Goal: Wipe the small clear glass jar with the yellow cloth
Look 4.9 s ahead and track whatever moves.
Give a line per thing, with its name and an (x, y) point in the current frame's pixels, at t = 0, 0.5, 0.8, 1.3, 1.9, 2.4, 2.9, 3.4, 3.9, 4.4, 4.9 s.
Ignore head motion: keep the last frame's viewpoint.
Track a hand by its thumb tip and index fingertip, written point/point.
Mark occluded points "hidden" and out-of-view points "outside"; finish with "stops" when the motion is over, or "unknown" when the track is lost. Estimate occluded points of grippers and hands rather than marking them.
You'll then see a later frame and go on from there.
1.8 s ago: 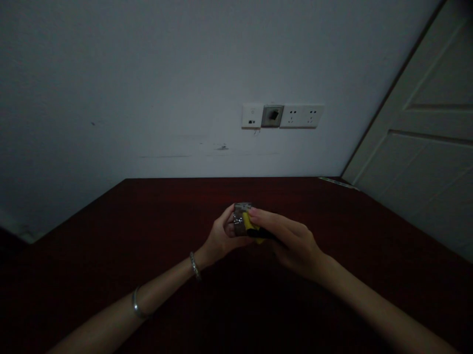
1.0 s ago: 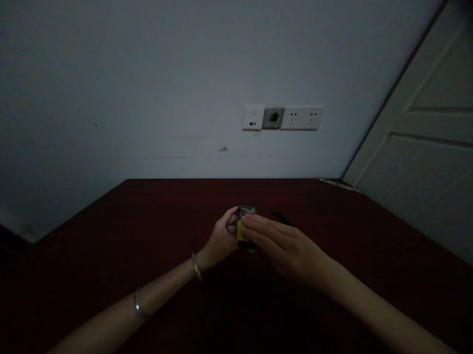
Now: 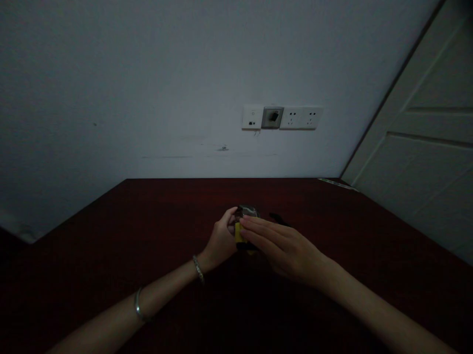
small clear glass jar: (244, 218) (240, 226) (246, 216) (245, 222) (249, 220) (249, 220) (256, 222) (254, 228) (252, 231) (249, 215) (247, 228)
yellow and black cloth: (243, 238) (250, 228) (241, 240) (258, 223) (274, 220) (263, 222) (274, 217) (271, 219) (269, 222) (242, 242) (258, 221)
left hand: (251, 232)/(244, 209) (257, 246)/(246, 211) (246, 230)/(242, 208) (259, 240)/(249, 216) (258, 238)/(248, 216) (258, 232)/(254, 220) (262, 256)/(257, 210) (265, 265)/(259, 215) (262, 266)/(254, 212) (255, 237)/(248, 211) (258, 255)/(246, 209)
right hand: (262, 243)/(242, 234) (268, 237)/(246, 226) (257, 251)/(237, 240) (274, 229)/(255, 210) (276, 217)/(265, 197) (257, 252)/(259, 201) (258, 240)/(269, 191) (260, 237)/(262, 195) (267, 224)/(256, 202) (256, 251)/(239, 237) (267, 227)/(250, 212)

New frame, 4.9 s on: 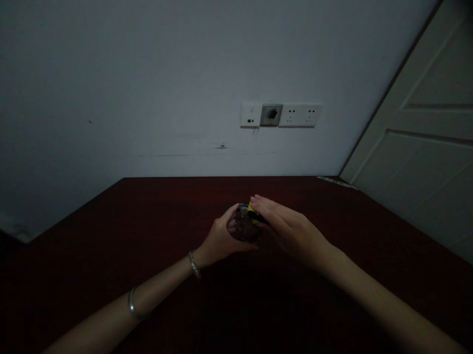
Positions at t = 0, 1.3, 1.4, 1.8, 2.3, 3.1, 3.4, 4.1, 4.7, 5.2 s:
small clear glass jar: (245, 224) (249, 214) (248, 215) (244, 218) (242, 207) (247, 210) (245, 218) (243, 210) (241, 213) (245, 216)
yellow and black cloth: (256, 216) (240, 236) (237, 241) (251, 209) (233, 226) (236, 239) (270, 214) (243, 229) (251, 222) (266, 215)
left hand: (257, 251)/(245, 205) (251, 240)/(245, 208) (247, 230)/(245, 208) (255, 239)/(244, 208) (254, 233)/(245, 212) (251, 229)/(246, 207) (256, 240)/(246, 207) (253, 230)/(247, 211) (253, 231)/(246, 206) (255, 238)/(246, 209)
right hand: (267, 222)/(249, 207) (251, 247)/(236, 235) (248, 250)/(233, 239) (255, 214)/(243, 199) (243, 233)/(228, 221) (246, 243)/(229, 231) (268, 210)/(258, 191) (254, 237)/(236, 221) (260, 232)/(244, 214) (265, 217)/(254, 197)

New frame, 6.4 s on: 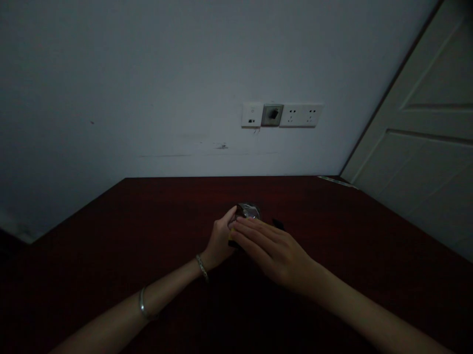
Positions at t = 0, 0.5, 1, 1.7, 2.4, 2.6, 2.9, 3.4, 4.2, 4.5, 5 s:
small clear glass jar: (248, 212) (248, 214) (244, 217) (250, 223) (247, 221) (249, 222) (249, 223) (248, 225) (240, 217) (247, 222) (241, 217)
yellow and black cloth: (234, 240) (256, 225) (267, 210) (269, 216) (264, 221) (267, 216) (267, 216) (266, 219) (250, 228) (264, 217) (250, 227)
left hand: (243, 229)/(243, 208) (239, 229)/(238, 204) (255, 236)/(244, 207) (259, 248)/(255, 217) (252, 241)/(255, 226) (247, 253)/(253, 220) (248, 260)/(249, 209) (251, 256)/(245, 208) (251, 243)/(242, 202) (254, 251)/(242, 203) (253, 242)/(241, 202)
right hand: (248, 249)/(232, 236) (240, 251)/(228, 239) (266, 216)/(254, 199) (259, 237)/(260, 192) (248, 240)/(252, 195) (246, 237)/(257, 192) (245, 236)/(257, 192) (259, 220)/(256, 196) (259, 234)/(241, 219) (263, 221)/(250, 205) (261, 235)/(243, 220)

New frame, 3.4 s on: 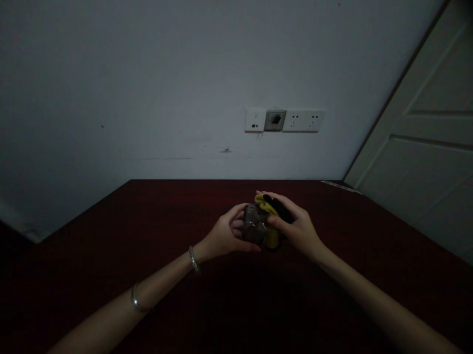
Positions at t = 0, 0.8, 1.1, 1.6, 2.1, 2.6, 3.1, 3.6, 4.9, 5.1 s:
small clear glass jar: (254, 224) (246, 216) (253, 221) (247, 216) (249, 212) (253, 224) (253, 212) (253, 229) (253, 219) (249, 215)
yellow and black cloth: (273, 217) (257, 225) (271, 215) (258, 224) (254, 234) (269, 216) (248, 241) (261, 222) (266, 220) (258, 231)
left hand: (258, 254)/(251, 207) (257, 242)/(248, 202) (260, 249)/(248, 203) (259, 241)/(247, 202) (259, 238)/(249, 202) (263, 249)/(251, 204) (256, 236)/(252, 204) (266, 252)/(256, 206) (265, 241)/(254, 208) (258, 236)/(248, 209)
right hand: (265, 218)/(263, 195) (266, 231)/(249, 216) (269, 220)/(257, 203) (268, 232)/(251, 217) (261, 236)/(243, 224) (268, 221)/(256, 205) (259, 244)/(242, 236) (269, 224)/(252, 214) (269, 227)/(257, 209) (265, 238)/(251, 221)

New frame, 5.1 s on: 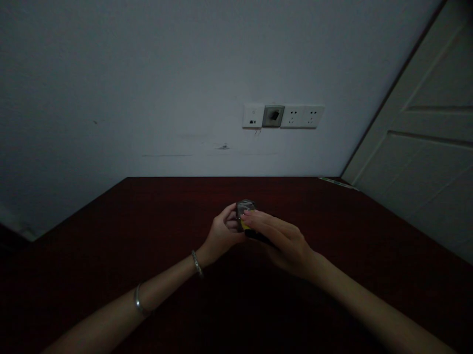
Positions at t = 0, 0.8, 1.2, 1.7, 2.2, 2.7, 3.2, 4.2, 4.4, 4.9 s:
yellow and black cloth: (252, 232) (255, 233) (270, 219) (247, 243) (257, 219) (235, 236) (229, 231) (269, 213) (268, 218) (265, 222)
left hand: (253, 235)/(244, 208) (249, 230)/(240, 204) (256, 243)/(247, 208) (246, 230)/(236, 204) (254, 240)/(241, 204) (245, 226)/(237, 202) (243, 226)/(237, 202) (257, 239)/(248, 209) (257, 236)/(251, 211) (256, 230)/(255, 216)
right hand: (259, 238)/(244, 222) (263, 238)/(248, 223) (267, 216)/(257, 199) (252, 248)/(236, 232) (259, 224)/(245, 209) (246, 241)/(230, 231) (237, 234)/(226, 226) (264, 216)/(254, 198) (264, 219)/(253, 198) (253, 243)/(252, 199)

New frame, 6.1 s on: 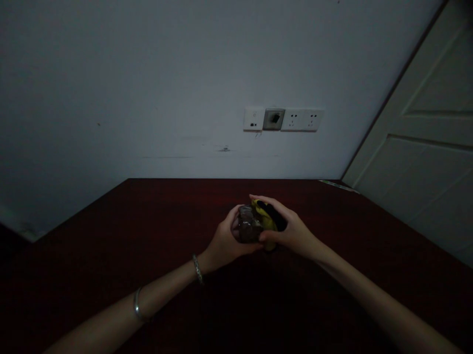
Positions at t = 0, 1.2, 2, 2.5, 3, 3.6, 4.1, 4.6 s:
small clear glass jar: (249, 223) (252, 230) (251, 228) (242, 229) (250, 231) (249, 228) (245, 233) (251, 230)
yellow and black cloth: (269, 219) (268, 216) (268, 217) (248, 233) (267, 218) (258, 223) (252, 232) (267, 217)
right hand: (256, 234)/(253, 197) (263, 220)/(253, 205) (264, 222)/(254, 206) (256, 238)/(242, 224) (265, 221)/(253, 205) (264, 228)/(248, 214) (261, 233)/(244, 221) (264, 223)/(252, 207)

